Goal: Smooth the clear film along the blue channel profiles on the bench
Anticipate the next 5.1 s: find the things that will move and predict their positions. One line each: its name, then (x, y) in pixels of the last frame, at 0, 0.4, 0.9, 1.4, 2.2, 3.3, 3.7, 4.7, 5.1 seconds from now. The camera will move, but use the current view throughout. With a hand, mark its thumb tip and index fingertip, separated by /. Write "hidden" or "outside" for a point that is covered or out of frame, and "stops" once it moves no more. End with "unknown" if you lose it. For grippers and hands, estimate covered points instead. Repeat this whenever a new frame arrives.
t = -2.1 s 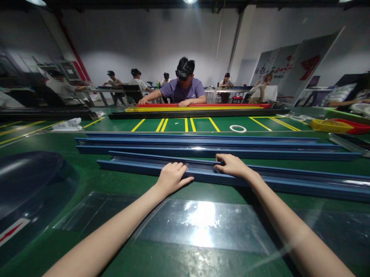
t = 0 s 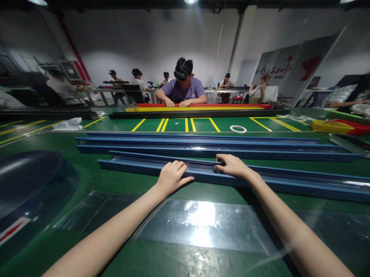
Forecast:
blue channel profile: (237, 175) (237, 176) (237, 176) (237, 176) (233, 176) (237, 190) (232, 189) stops
left hand: (194, 178)/(186, 171) (194, 178)/(187, 170) (194, 178)/(187, 170) (194, 178)/(185, 171) (180, 180)/(179, 168) (164, 189)/(160, 179) (150, 173)/(151, 178) (140, 170)/(140, 179) (139, 170)/(140, 176)
right hand: (216, 166)/(218, 165) (216, 166)/(218, 165) (216, 166)/(218, 165) (216, 166)/(218, 165) (189, 180)/(190, 160) (207, 193)/(205, 175) (163, 189)/(165, 168) (174, 186)/(176, 168) (165, 185)/(167, 169)

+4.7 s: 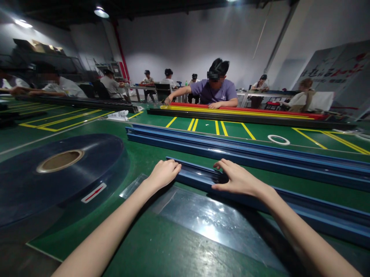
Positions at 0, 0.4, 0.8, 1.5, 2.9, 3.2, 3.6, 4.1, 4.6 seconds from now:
right hand: (214, 187)/(214, 169) (205, 184)/(205, 169) (205, 184)/(205, 168) (205, 185)/(204, 168) (205, 185)/(204, 168) (205, 185)/(204, 168) (205, 185)/(204, 168) (205, 184)/(205, 168) (207, 178)/(206, 165)

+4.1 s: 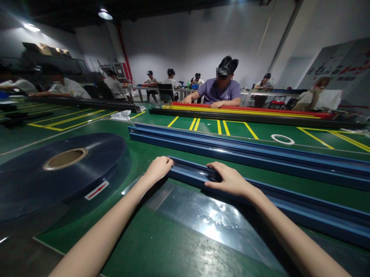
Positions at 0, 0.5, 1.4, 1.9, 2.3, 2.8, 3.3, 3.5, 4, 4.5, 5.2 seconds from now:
blue channel profile: (283, 205) (301, 210) (367, 230) (345, 212) (309, 195) (294, 187) (285, 175) (281, 171) (276, 164) (270, 160) (259, 149)
right hand: (206, 183)/(206, 168) (208, 177)/(207, 164) (282, 179)/(276, 179) (302, 183)/(294, 186) (302, 185)/(295, 185) (297, 180)/(295, 183) (289, 172)/(288, 170) (286, 170)/(285, 166) (284, 167)/(283, 166) (279, 162)/(279, 162) (270, 155)/(271, 156)

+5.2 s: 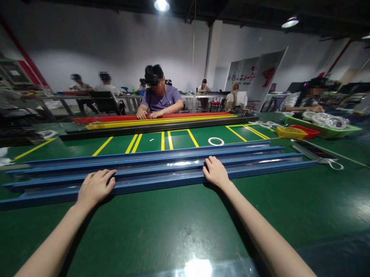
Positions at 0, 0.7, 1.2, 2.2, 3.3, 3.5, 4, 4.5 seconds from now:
blue channel profile: (182, 177) (183, 211) stops
blue channel profile: (175, 156) (172, 154) (176, 154) (177, 144) (189, 186) (190, 190) (190, 192) (179, 194)
left hand: (114, 177)/(116, 171) (145, 158)/(147, 155) (170, 155)/(167, 149) (166, 146)/(162, 138) (180, 197)/(171, 176) (180, 201)/(171, 181) (180, 204)/(172, 183) (159, 206)/(154, 186)
right hand: (204, 166)/(206, 166) (195, 152)/(195, 150) (186, 152)/(188, 148) (185, 143)/(188, 137) (204, 192)/(206, 173) (204, 195)/(206, 177) (203, 198)/(205, 180) (197, 198)/(196, 182)

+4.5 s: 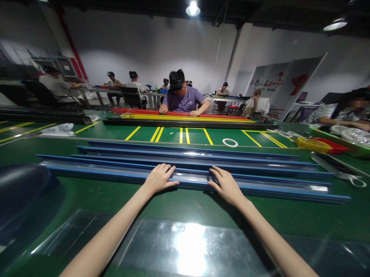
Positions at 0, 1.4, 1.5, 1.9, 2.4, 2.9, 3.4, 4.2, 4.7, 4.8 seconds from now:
blue channel profile: (194, 178) (133, 172) (130, 172) (120, 171) (117, 172) (117, 174) (117, 174) (121, 177) stops
left hand: (178, 182)/(175, 168) (192, 176)/(192, 170) (187, 175)/(188, 170) (169, 171)/(172, 167) (172, 172)/(173, 167) (171, 172)/(173, 168) (178, 171)/(180, 168) (198, 237)/(196, 226) (196, 233)/(195, 227) (197, 231)/(195, 226)
right hand: (209, 181)/(210, 170) (200, 171)/(201, 174) (201, 172)/(200, 172) (224, 172)/(224, 175) (223, 173)/(225, 176) (224, 173)/(227, 176) (225, 178)/(224, 178) (225, 231)/(226, 226) (227, 235)/(227, 231) (226, 234)/(227, 231)

